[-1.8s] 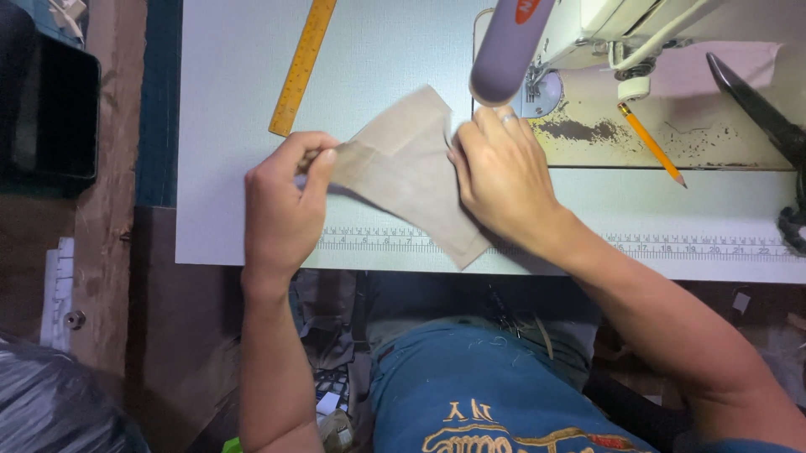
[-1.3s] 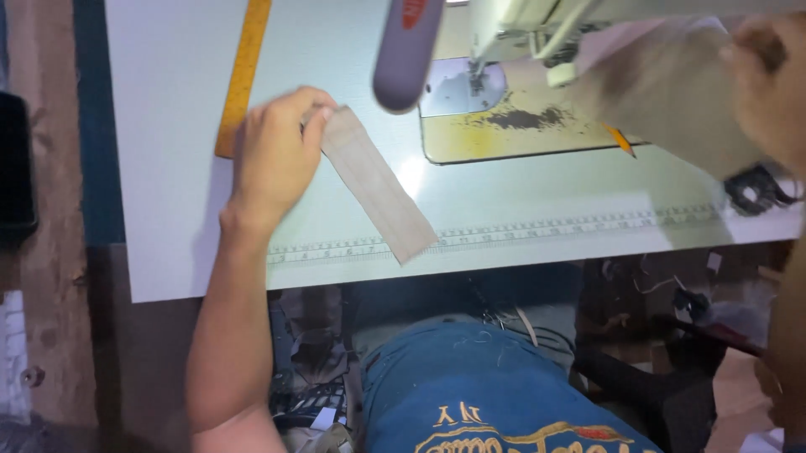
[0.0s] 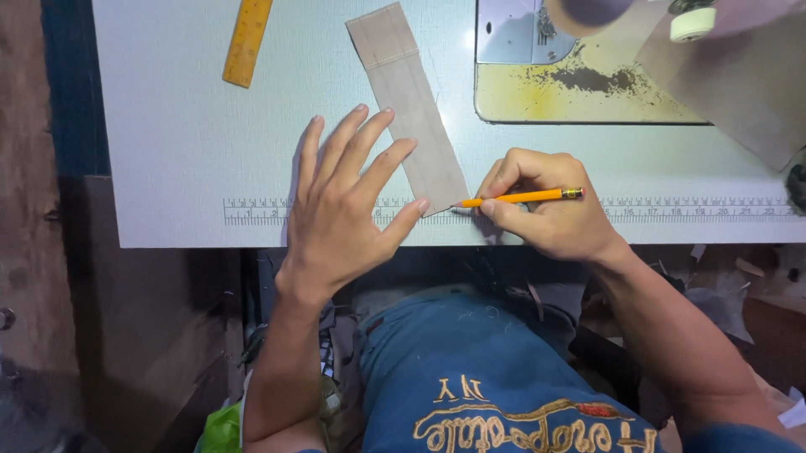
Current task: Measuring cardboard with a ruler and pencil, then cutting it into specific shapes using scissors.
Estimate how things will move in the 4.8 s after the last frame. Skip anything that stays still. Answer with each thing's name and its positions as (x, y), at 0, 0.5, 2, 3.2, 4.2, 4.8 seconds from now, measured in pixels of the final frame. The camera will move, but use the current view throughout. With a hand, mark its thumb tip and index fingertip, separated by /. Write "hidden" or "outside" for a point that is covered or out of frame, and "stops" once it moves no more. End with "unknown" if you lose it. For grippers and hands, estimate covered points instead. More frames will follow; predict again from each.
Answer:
yellow ruler: (254, 10) (254, 10) (254, 10) (244, 59) (502, 153) (456, 168)
yellow pencil: (519, 198) (507, 201) (507, 198) (516, 254) (583, 315) (554, 297)
left hand: (425, 201)/(412, 145) (427, 191)/(411, 141) (436, 197)/(423, 134) (266, 9)/outside (520, 248)/(495, 255) (394, 90)/(377, 24)
right hand: (482, 202)/(498, 204) (473, 205)/(489, 209) (475, 203)/(487, 205) (504, 223)/(468, 200) (526, 309)/(533, 330) (501, 297)/(514, 319)

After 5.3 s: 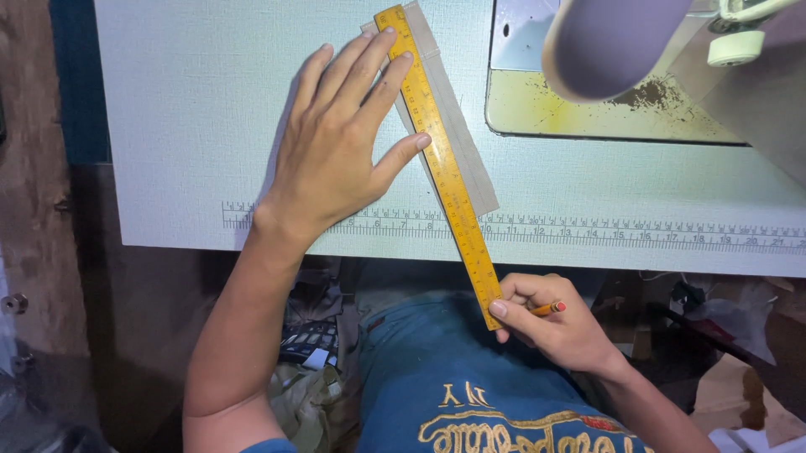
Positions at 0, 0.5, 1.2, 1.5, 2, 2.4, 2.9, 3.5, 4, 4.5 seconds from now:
yellow pencil: (542, 311) (538, 308) (539, 307) (539, 306) (660, 276) (475, 52) (497, 67) (491, 72) stops
left hand: (430, 136)/(409, 55) (429, 134)/(410, 56) (448, 165)/(413, 55) stops
right hand: (492, 304)/(502, 326) (489, 304)/(492, 322) (492, 301)/(495, 321) (491, 300)/(496, 321) (635, 261)/(586, 257) (462, 55)/(454, 34) (480, 64)/(472, 62) (473, 68)/(462, 61) stops

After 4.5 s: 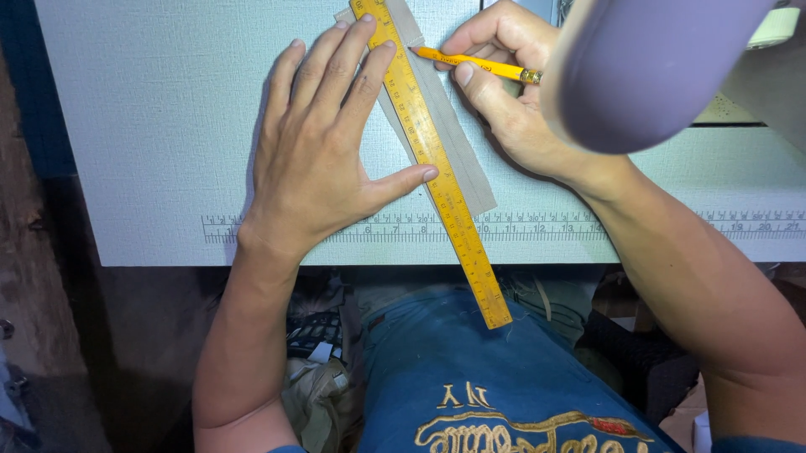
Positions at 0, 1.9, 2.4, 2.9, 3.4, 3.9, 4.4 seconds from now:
yellow ruler: (432, 161) (436, 163) (437, 163) (438, 163) (431, 166) (530, 147) (404, 163)
yellow pencil: (479, 64) hidden hidden (451, 62) (713, 344) (582, 304) (508, 299)
left hand: (440, 169)/(393, 45) (442, 167)/(392, 46) (442, 164)/(392, 46) (445, 178)/(390, 47) (440, 179)/(385, 42) (405, 132)/(343, 47) (385, 107)/(350, 24)

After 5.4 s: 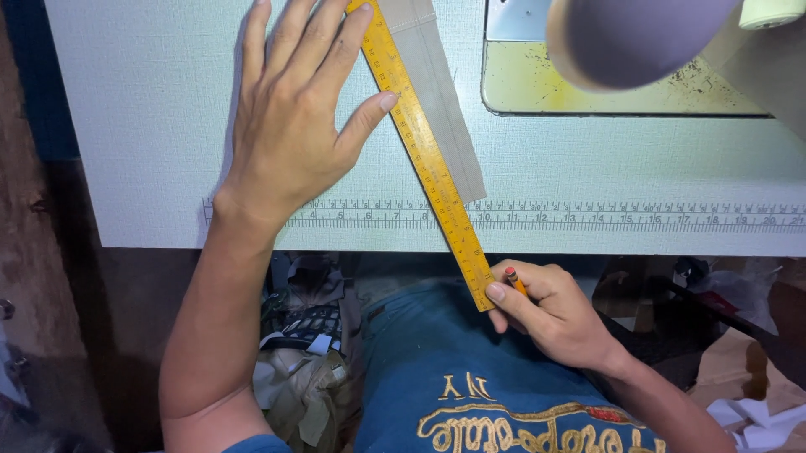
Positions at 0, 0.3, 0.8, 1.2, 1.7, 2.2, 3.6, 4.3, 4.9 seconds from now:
yellow ruler: (419, 143) (420, 143) (419, 144) (417, 144) (418, 147) (419, 147) (428, 188) (435, 198) (434, 200)
yellow pencil: (518, 284) (516, 284) (511, 286) (507, 285) (508, 287) (511, 287) (655, 132) (644, 159) (635, 161)
left hand: (398, 91)/(365, 9) (398, 100)/(367, 4) (427, 144)/(367, 6) (427, 146)/(368, 15) (428, 143)/(369, 17) (429, 145)/(370, 16) (417, 205)/(391, 189) (416, 209)/(401, 194) (431, 218)/(432, 206)
right hand: (489, 286)/(498, 323) (487, 284)/(496, 321) (483, 288)/(485, 313) (479, 287)/(483, 316) (479, 291)/(481, 319) (481, 289)/(490, 321) (596, 130)/(592, 127) (581, 154)/(594, 141) (575, 153)/(589, 142)

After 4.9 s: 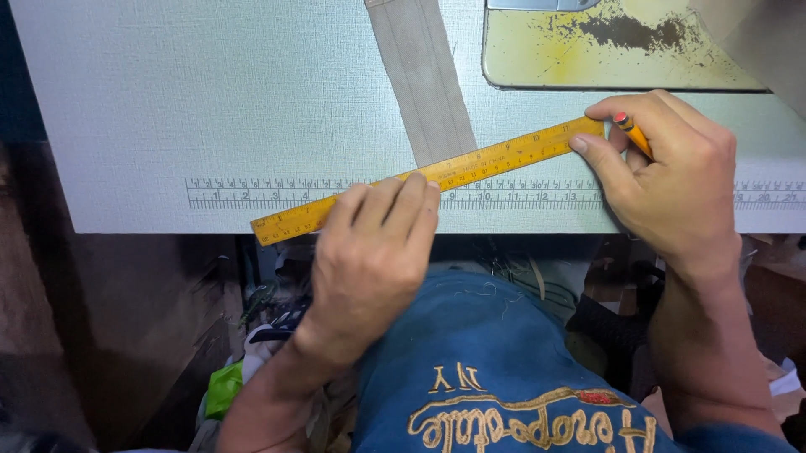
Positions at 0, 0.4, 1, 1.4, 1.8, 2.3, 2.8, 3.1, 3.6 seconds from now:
yellow ruler: (432, 180) (426, 179) (419, 181) (428, 181) (616, 67) (447, 160) (443, 136) (433, 135) (433, 135)
yellow pencil: (637, 137) (567, 133) (497, 133) (643, 172) (705, 222) (515, 293) (511, 289) (504, 282) (505, 282)
left hand: (430, 198)/(432, 185) (478, 242)/(442, 180) (477, 244)/(441, 177) (469, 232)/(447, 184) (335, 255)/(331, 239) (395, 90)/outside (418, 88)/outside (412, 78)/outside (415, 87)/outside
right hand: (575, 131)/(590, 119) (557, 121)/(537, 122) (484, 117)/(474, 140) (628, 142)/(593, 134) (626, 209)/(631, 190) (482, 300)/(486, 297) (474, 290)/(495, 306) (467, 283)/(492, 299) (472, 284)/(478, 297)

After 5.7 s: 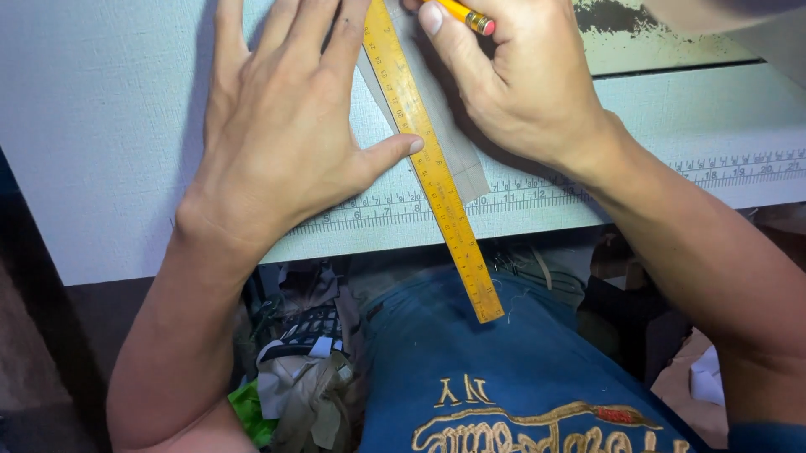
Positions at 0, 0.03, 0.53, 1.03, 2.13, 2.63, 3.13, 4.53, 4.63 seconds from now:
yellow ruler: (421, 141) (420, 142) (423, 143) (416, 146) (404, 153) stops
yellow pencil: (451, 5) (452, 10) (519, 216) (465, 25) (528, 287) (534, 284) (532, 282) (524, 283) (524, 282)
left hand: (419, 140)/outside (419, 140)/outside (420, 134)/outside (422, 138)/outside (365, 89)/(333, 3) (370, 94)/(341, 19) (372, 95)/(340, 23) (427, 160)/(340, 9) (432, 163)/(339, 5)
right hand: (432, 6)/(413, 14) (432, 6)/(413, 14) (512, 219)/(489, 214) outside/(434, 52) (489, 293)/(482, 295) (494, 288)/(484, 289) (491, 288)/(479, 285) stops

